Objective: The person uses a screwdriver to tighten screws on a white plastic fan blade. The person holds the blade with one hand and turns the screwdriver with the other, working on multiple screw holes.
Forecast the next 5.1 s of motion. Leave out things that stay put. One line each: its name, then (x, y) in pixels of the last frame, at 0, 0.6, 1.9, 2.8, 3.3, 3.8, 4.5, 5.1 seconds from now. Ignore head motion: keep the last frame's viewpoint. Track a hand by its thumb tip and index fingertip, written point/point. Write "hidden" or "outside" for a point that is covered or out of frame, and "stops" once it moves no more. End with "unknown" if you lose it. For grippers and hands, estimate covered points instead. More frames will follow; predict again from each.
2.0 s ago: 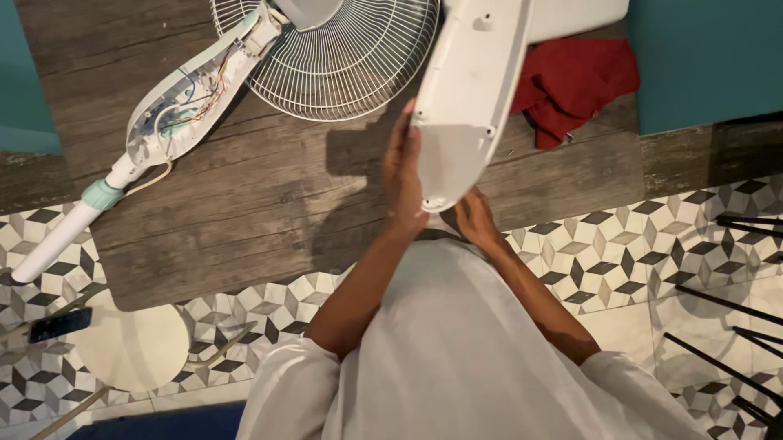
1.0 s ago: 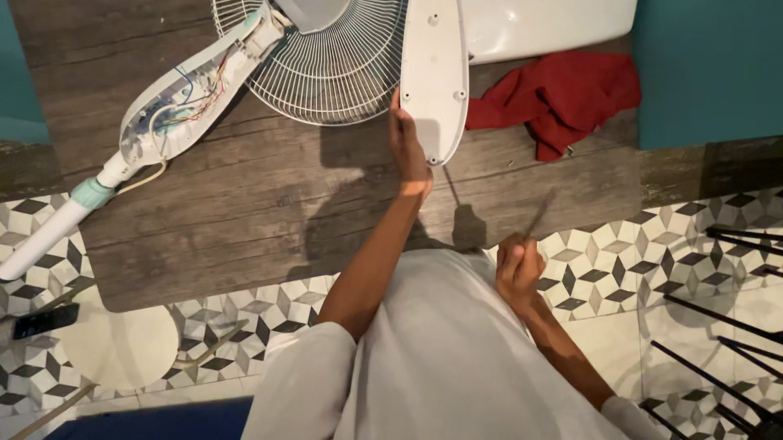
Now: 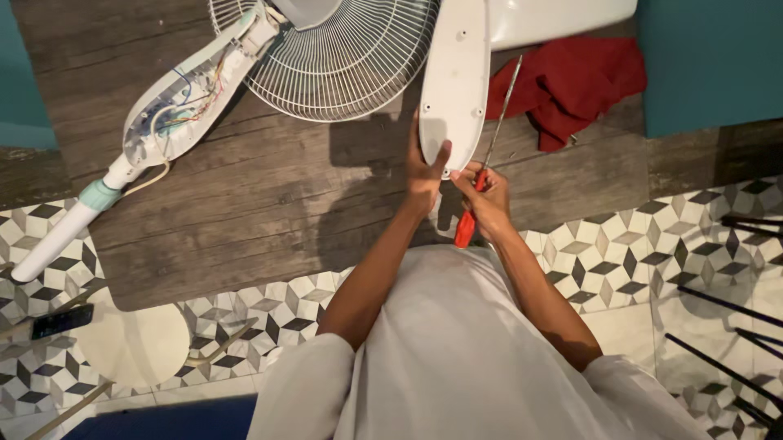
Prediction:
white plastic fan cover: (456, 71) (445, 77) (400, 66) (392, 57) (404, 64) (455, 95) (404, 151) (413, 161)
red-handled screwdriver: (485, 169) (488, 170) (463, 205) (505, 205) (480, 194) (500, 168) (491, 178) (554, 155)
left hand: (450, 142)/(422, 111) (451, 177)/(426, 139) (379, 109)/(443, 91) (374, 102)/(427, 76) (383, 110)/(437, 91) (458, 154)/(444, 143) (461, 172)/(462, 155) (465, 148)/(460, 127)
right hand: (454, 177)/(456, 170) (463, 175)/(464, 163) (473, 209)/(470, 221) (504, 205)/(504, 213) (479, 204)/(485, 209) (485, 167)/(488, 152) (472, 187)/(472, 172) (548, 160)/(548, 134)

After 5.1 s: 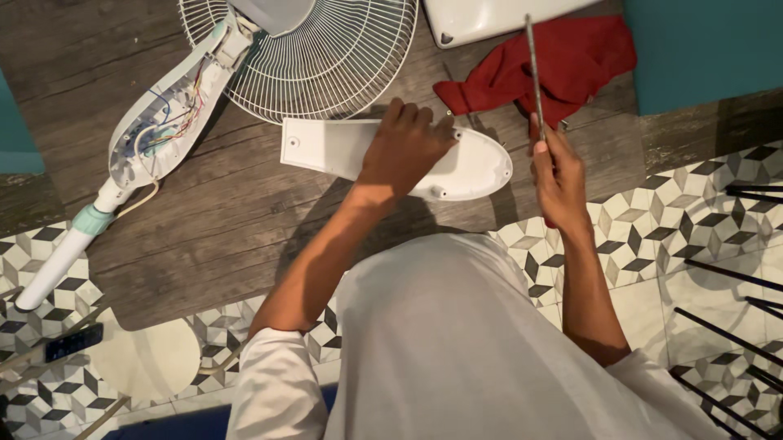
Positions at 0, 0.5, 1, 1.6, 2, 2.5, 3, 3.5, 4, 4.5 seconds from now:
white plastic fan cover: (398, 156) (418, 140) (337, 129) (329, 137) (336, 142) (333, 146) (344, 176) (364, 182) (353, 184) (328, 212)
red-handled screwdriver: (542, 137) (520, 156) (453, 199) (443, 209) (438, 216) (455, 212) (454, 213) (447, 211) (447, 210) (417, 203)
left hand: (450, 138)/(442, 117) (430, 120)/(425, 99) (344, 111)/(371, 92) (313, 110)/(358, 85) (306, 113)/(363, 85) (289, 121)/(359, 88) (278, 153)/(362, 120) (328, 159)/(358, 148) (345, 174)/(343, 125) (339, 205)/(326, 166)
right hand: (536, 143)/(534, 116) (518, 158)/(515, 138) (451, 205)/(442, 177) (447, 224)/(437, 193) (446, 234)/(432, 203) (461, 228)/(447, 197) (456, 227)/(443, 197) (454, 225)/(438, 197) (449, 224)/(436, 194) (436, 217)/(416, 201)

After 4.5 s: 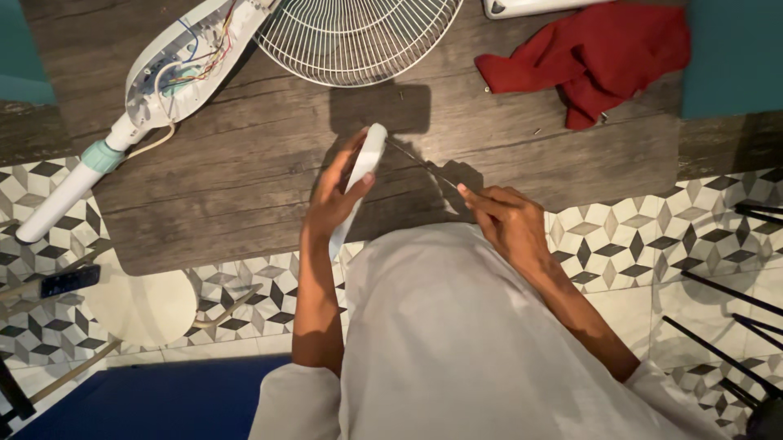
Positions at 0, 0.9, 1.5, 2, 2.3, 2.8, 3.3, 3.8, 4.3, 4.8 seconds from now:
white plastic fan cover: (360, 183) (336, 201) (328, 186) (338, 188) (338, 194) (352, 187) (378, 178) (389, 181) (385, 179) (383, 174)
red-handled screwdriver: (458, 187) (445, 183) (424, 193) (431, 194) (430, 188) (444, 189) (470, 187) (478, 184) (475, 177) (472, 174)
left hand: (374, 178)/(364, 134) (352, 187)/(341, 152) (346, 190)/(342, 151) (356, 190)/(350, 154) (357, 178)/(347, 144) (372, 178)/(364, 142) (400, 165)/(390, 133) (423, 165)/(419, 129) (426, 161)/(422, 118) (426, 157)/(421, 111)
right hand: (475, 204)/(459, 185) (442, 188)/(437, 175) (427, 200)/(426, 190) (430, 199)/(432, 191) (429, 191)/(433, 188) (445, 193)/(441, 195) (471, 191)/(467, 191) (472, 190)/(486, 186) (473, 190)/(484, 181) (473, 175)/(471, 172)

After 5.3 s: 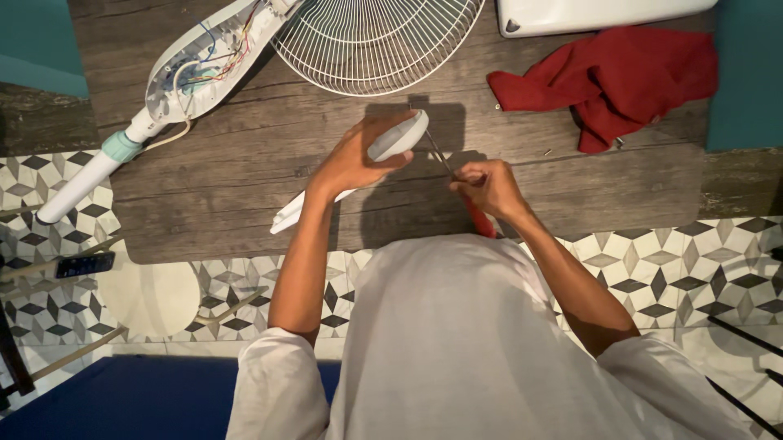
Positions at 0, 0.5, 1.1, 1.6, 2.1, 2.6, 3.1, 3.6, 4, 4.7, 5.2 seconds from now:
white plastic fan cover: (361, 165) (353, 159) (360, 159) (365, 157) (360, 161) (363, 155) (361, 157) (368, 154) (372, 153) (362, 185) (378, 187)
red-handled screwdriver: (456, 181) (456, 176) (459, 175) (461, 172) (461, 176) (463, 173) (465, 177) (463, 175) (474, 157) (481, 171) (494, 176)
left hand: (411, 160)/(413, 111) (407, 167)/(420, 114) (413, 171)/(426, 114) (426, 174)/(432, 114) (417, 178)/(425, 121) (420, 174)/(428, 116) (416, 180)/(427, 122) (419, 173)/(427, 119) (386, 128)/(381, 84) (340, 145)/(354, 135) (363, 143)/(380, 142)
right hand: (456, 186)/(458, 184) (456, 181)/(453, 175) (458, 181)/(449, 175) (454, 176)/(452, 168) (456, 175)/(462, 171) (460, 175)/(467, 170) (454, 173)/(468, 171) (458, 177)/(458, 164) (469, 163)/(470, 148) (481, 173)/(480, 151) (528, 203)/(539, 190)

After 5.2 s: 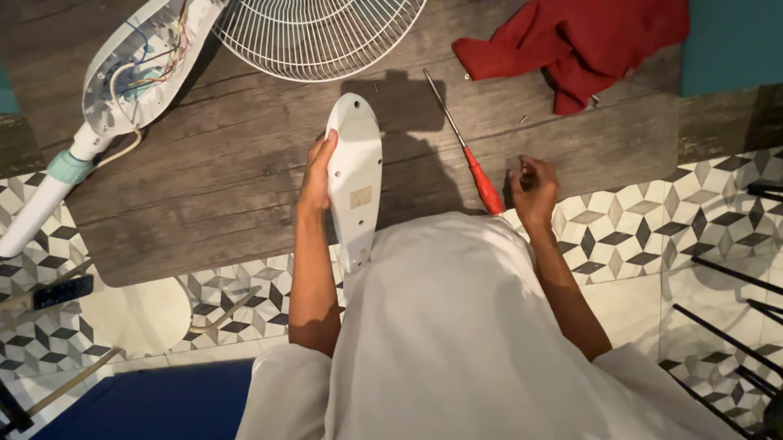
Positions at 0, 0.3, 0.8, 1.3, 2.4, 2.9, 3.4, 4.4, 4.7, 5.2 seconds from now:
white plastic fan cover: (355, 177) (366, 179) (376, 180) (381, 175) (376, 180) stops
small metal screw: (376, 87) (376, 87) (376, 87) (376, 87) (490, 110) (518, 119) (518, 119) (518, 119) (518, 119) hidden
small metal screw: (467, 77) (467, 77) (467, 77) (467, 77) (467, 77) (467, 77) (473, 92) (482, 120) (483, 121) (517, 135)
small metal screw: (522, 164) (516, 172) (489, 144) (480, 130) (526, 126) (528, 127) (525, 128) (523, 134) (525, 133) hidden
left hand: (333, 133)/(351, 129) (360, 142)/(368, 144) (371, 143)/(370, 138) (371, 129)/(367, 120) (485, 118)/(485, 114) (472, 119)/(484, 107) (467, 83)/(499, 62) (472, 124)/(483, 115) (474, 123)/(478, 122) (512, 139)/(510, 137)
right hand: (512, 172)/(521, 157) (508, 169)/(515, 158) (490, 150)/(496, 144) (482, 140)/(487, 131) (528, 132)/(535, 120) (525, 135)/(533, 124) (523, 135)/(528, 126) (520, 139)/(525, 132) (522, 140)/(528, 130) (525, 143)/(533, 126)

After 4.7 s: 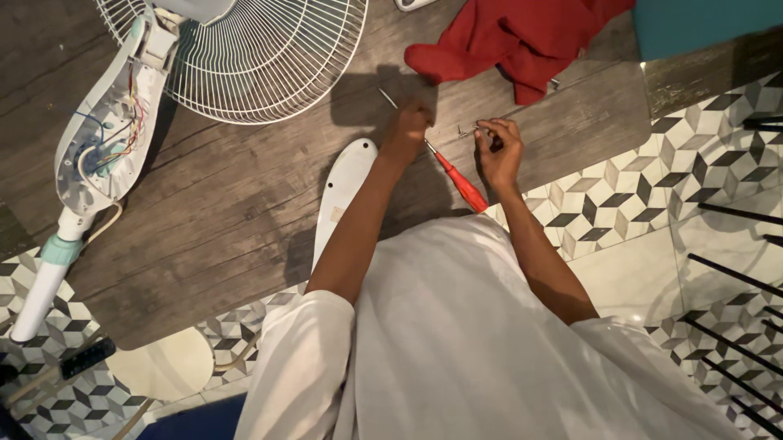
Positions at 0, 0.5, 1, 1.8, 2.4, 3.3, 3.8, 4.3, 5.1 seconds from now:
white plastic fan cover: (339, 198) (339, 198) (339, 198) (339, 198) (339, 198) (334, 199) (344, 179) (358, 172) (358, 168)
small metal screw: (431, 123) (466, 133) hidden hidden hidden hidden hidden hidden hidden
left hand: (426, 125)/(429, 122) (466, 135)/(463, 133) (466, 135)/(466, 134) (457, 142)/(454, 123) (435, 139)/(437, 129) (348, 231)/(292, 201) (360, 209)/(312, 180) (375, 204)/(326, 172) (378, 201)/(326, 176)
right hand: (476, 133)/(480, 122) (478, 138)/(481, 120) (477, 142)/(477, 130) (474, 135)/(475, 118) (462, 137)/(461, 127) (540, 112)/(536, 99) (473, 166)/(476, 156) (553, 75)/(558, 71) (514, 142)/(512, 141)

